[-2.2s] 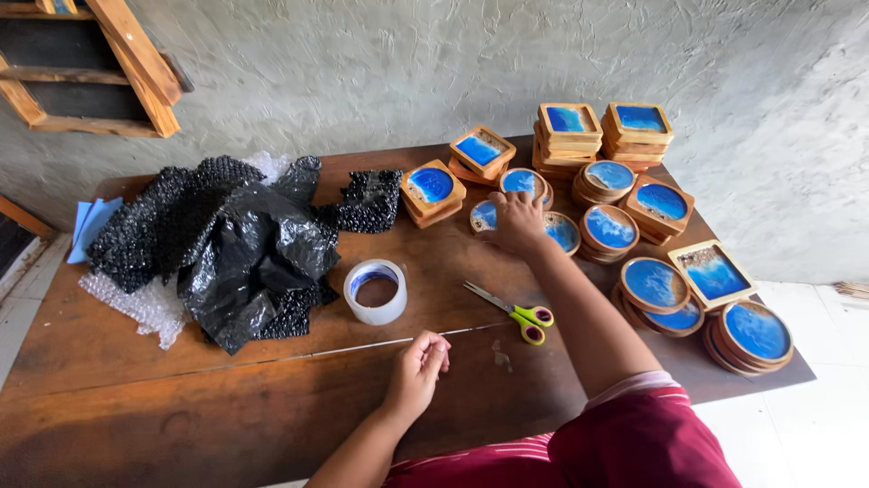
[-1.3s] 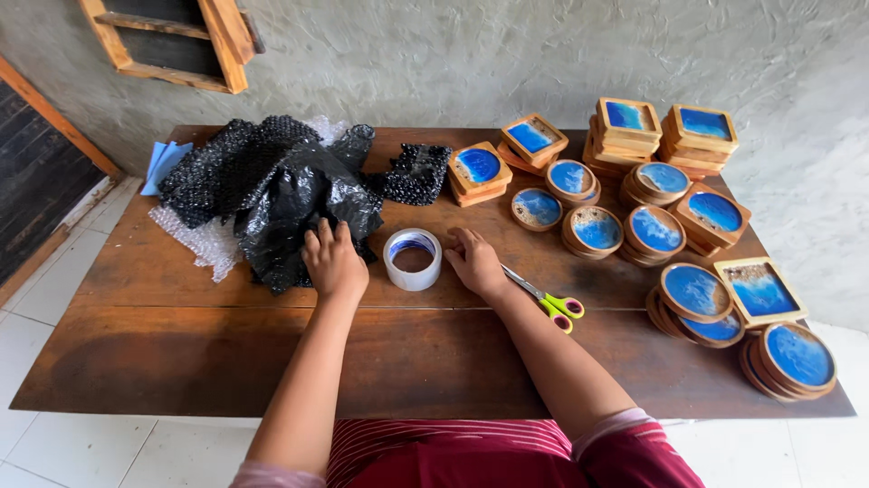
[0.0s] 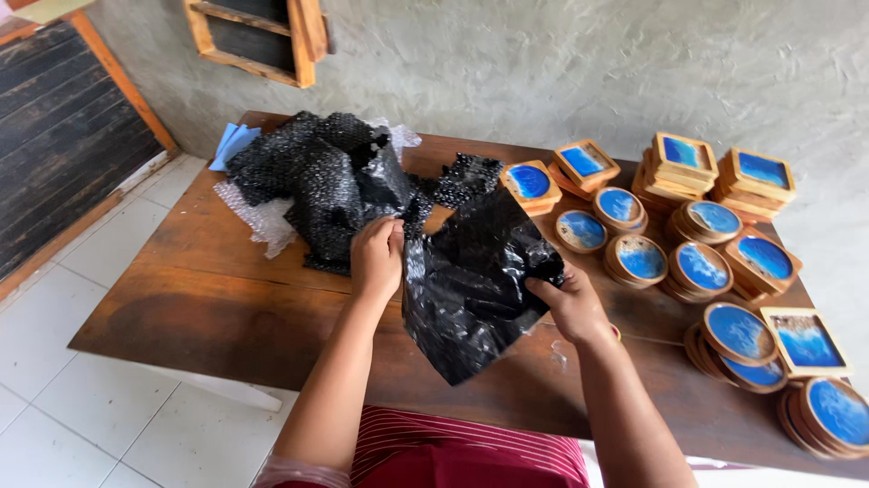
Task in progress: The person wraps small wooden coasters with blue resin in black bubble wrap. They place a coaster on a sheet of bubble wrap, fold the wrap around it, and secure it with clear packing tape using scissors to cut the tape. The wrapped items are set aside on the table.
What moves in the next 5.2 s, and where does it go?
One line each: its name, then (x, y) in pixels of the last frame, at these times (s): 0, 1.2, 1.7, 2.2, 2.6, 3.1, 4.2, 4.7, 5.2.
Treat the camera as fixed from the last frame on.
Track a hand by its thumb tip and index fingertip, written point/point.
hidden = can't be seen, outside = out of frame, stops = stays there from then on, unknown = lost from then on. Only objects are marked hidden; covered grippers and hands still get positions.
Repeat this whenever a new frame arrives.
black bubble wrap sheet: (475, 285) (530, 312) (538, 316) (533, 321) (538, 305) (531, 320) (533, 306) (535, 305) (535, 315)
left hand: (403, 228)/(405, 224) (507, 308)/(494, 273) (497, 326)/(477, 318) (495, 320)/(485, 292) (485, 322)/(472, 291) (503, 305)/(505, 293) (477, 280)/(472, 268) (518, 290)/(514, 293) (538, 332)/(536, 296)
right hand: (520, 280)/(524, 270) (538, 285)/(540, 263) (614, 327)/(618, 323) (554, 271)/(566, 258) (592, 251)/(600, 249) (543, 279)/(561, 252) (479, 381)/(472, 329) (516, 334)/(511, 316) (621, 286)/(632, 226)

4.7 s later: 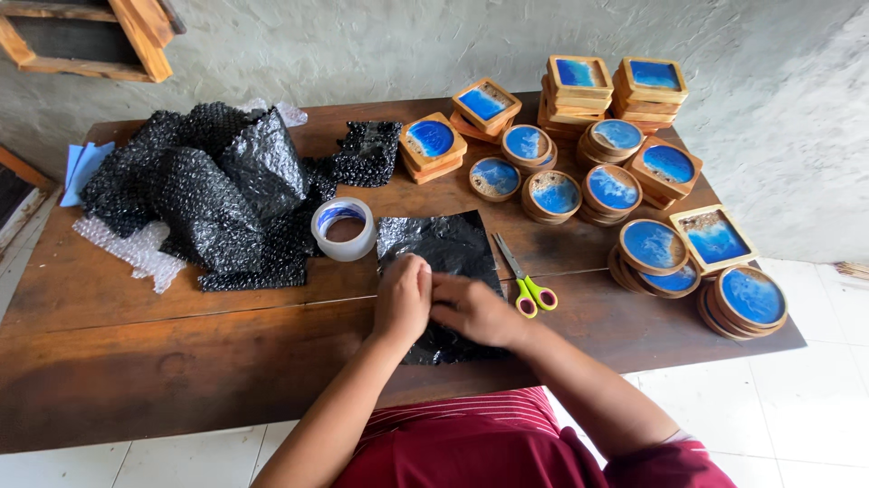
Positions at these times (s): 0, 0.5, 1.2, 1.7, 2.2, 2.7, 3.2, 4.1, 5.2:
black bubble wrap sheet: (441, 278) (447, 286) (436, 286) (436, 286) (436, 286) (435, 266) (435, 266) (427, 259) (436, 281)
round wooden coaster with blue resin: (554, 192) (549, 192) (430, 285) (434, 280) stops
left hand: (425, 265)/(422, 268) (454, 302)/(448, 265) (403, 272)/(409, 264) (416, 287)/(417, 279) (442, 305)/(432, 282) (401, 275)/(423, 293) (402, 293)/(396, 292) (428, 291)/(431, 285) (418, 285)/(426, 259)
right hand: (428, 313)/(422, 294) (534, 228)/(533, 164) (426, 327)/(416, 252) (436, 307)/(439, 257) (507, 358)/(491, 336) (494, 270)/(497, 269) (487, 263)/(488, 261) (444, 286)/(442, 287) (442, 283)/(446, 285)

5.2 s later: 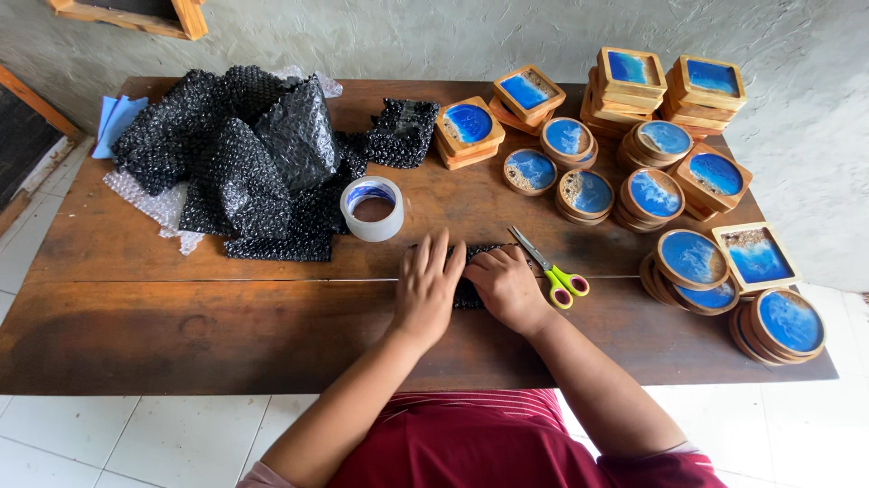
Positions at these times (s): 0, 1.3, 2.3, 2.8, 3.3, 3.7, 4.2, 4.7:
roll of clear packing tape: (372, 207) (372, 207) (366, 202) (363, 201) (388, 253) (461, 329) stops
green-handled scissors: (551, 271) (551, 271) (551, 270) (559, 268) (554, 254) (503, 292) (494, 280) (481, 276)
left hand: (446, 276)/(457, 250) (468, 289)/(464, 284) (403, 211)/(405, 201) (386, 189)/(389, 189) (385, 220)/(386, 222) (461, 292)/(465, 290) stops
right hand: (470, 275)/(473, 278) (437, 228)/(439, 227) (562, 296)/(565, 276) (554, 290)/(573, 280) (520, 283)/(547, 248) (475, 311)/(493, 284) (487, 298)/(495, 272) (490, 303)/(486, 274)

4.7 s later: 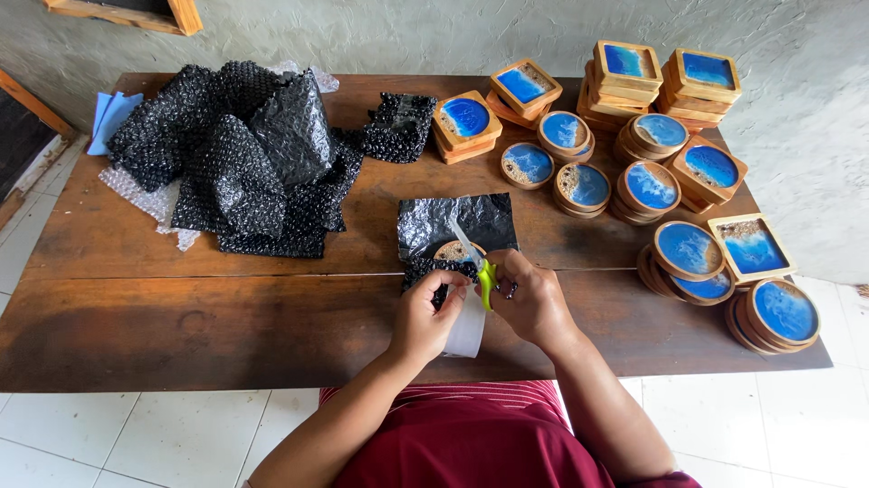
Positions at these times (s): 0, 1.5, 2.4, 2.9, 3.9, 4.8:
green-handled scissors: (482, 267) (545, 300) (525, 304) (523, 300) (517, 299) (577, 263)
left hand: (463, 289)/(467, 286) (473, 281)/(472, 284) (466, 291)/(466, 289) (467, 283)/(469, 286) (466, 284)/(472, 285) (470, 322)/(461, 240)
right hand: (490, 296)/(486, 267) (559, 342)/(548, 297) (551, 331)/(542, 308) (546, 332)/(540, 303) (533, 328)/(536, 307) (579, 291)/(598, 277)

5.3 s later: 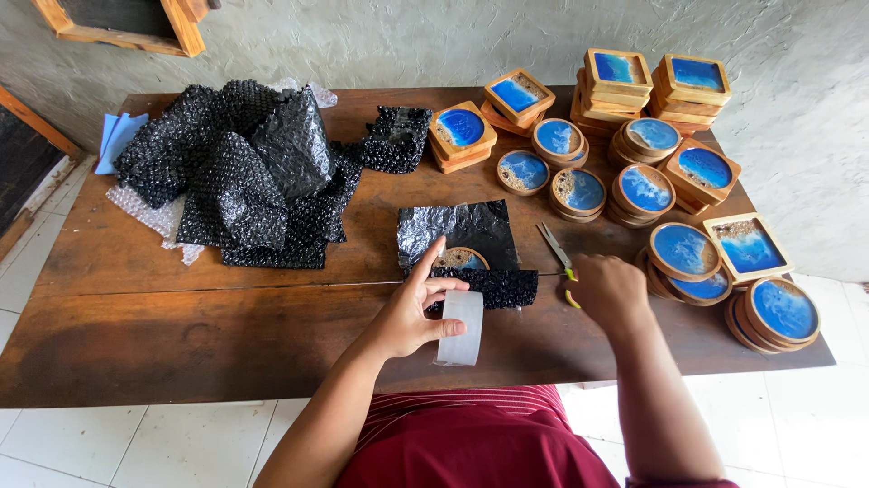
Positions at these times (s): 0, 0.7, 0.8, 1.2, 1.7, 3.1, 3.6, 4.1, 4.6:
black bubble wrap sheet: (463, 255) (463, 255) (463, 255) (453, 254) (458, 260) (456, 279) stops
roll of clear packing tape: (460, 328) (474, 236) (463, 199) (422, 178) (421, 191) stops
small piece of clear tape: (441, 248) (375, 214) (394, 224) (447, 256) (437, 251) (372, 236) (442, 243) (456, 236) (457, 237)
left hand: (468, 331)/(441, 236) (418, 271)/(380, 220) (427, 276)/(392, 228) (431, 301)/(440, 257) (434, 302)/(432, 251) (413, 282)/(369, 236) (447, 285)/(438, 245) (451, 291)/(448, 238) (449, 286)/(451, 237)
right hand: (567, 293)/(574, 284) (496, 225)/(507, 222) (490, 192)/(503, 199) (447, 166)/(462, 175) (438, 189)/(458, 193) (464, 280)/(464, 279) (467, 289)/(464, 279) (468, 282)/(471, 281) (465, 284)/(469, 284)

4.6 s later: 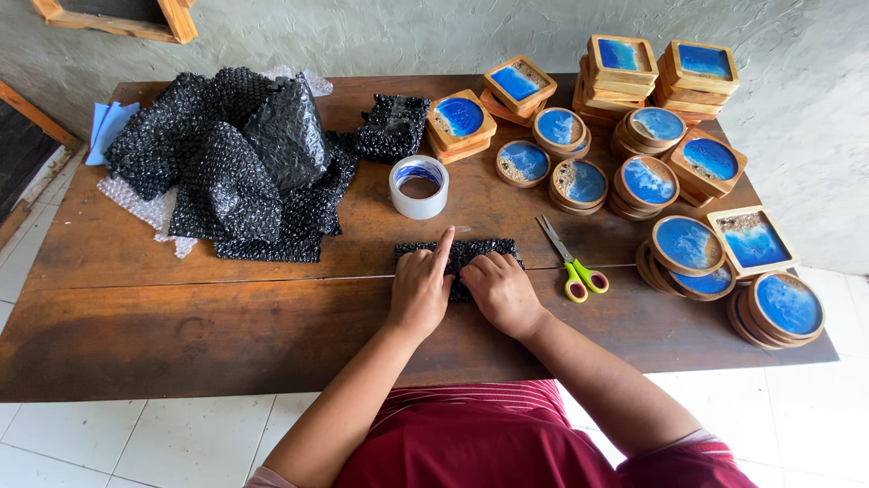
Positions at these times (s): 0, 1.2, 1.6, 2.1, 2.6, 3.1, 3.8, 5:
small piece of clear tape: (456, 229) (458, 247) (454, 241) (458, 244) (464, 273) (457, 277) (454, 276) hidden
left hand: (448, 279)/(450, 229) (443, 284)/(442, 238) (455, 304)/(460, 254) (460, 297)/(457, 271) (459, 298)/(454, 272) (457, 298)/(448, 263) (456, 298)/(447, 277) (460, 297)/(451, 276)
right hand: (465, 277)/(468, 277) (468, 248)/(472, 246) (464, 304)/(469, 240) (470, 301)/(474, 243) (470, 271)/(479, 271) (462, 277)/(471, 275) (456, 272)/(468, 276) (460, 272)/(465, 270)

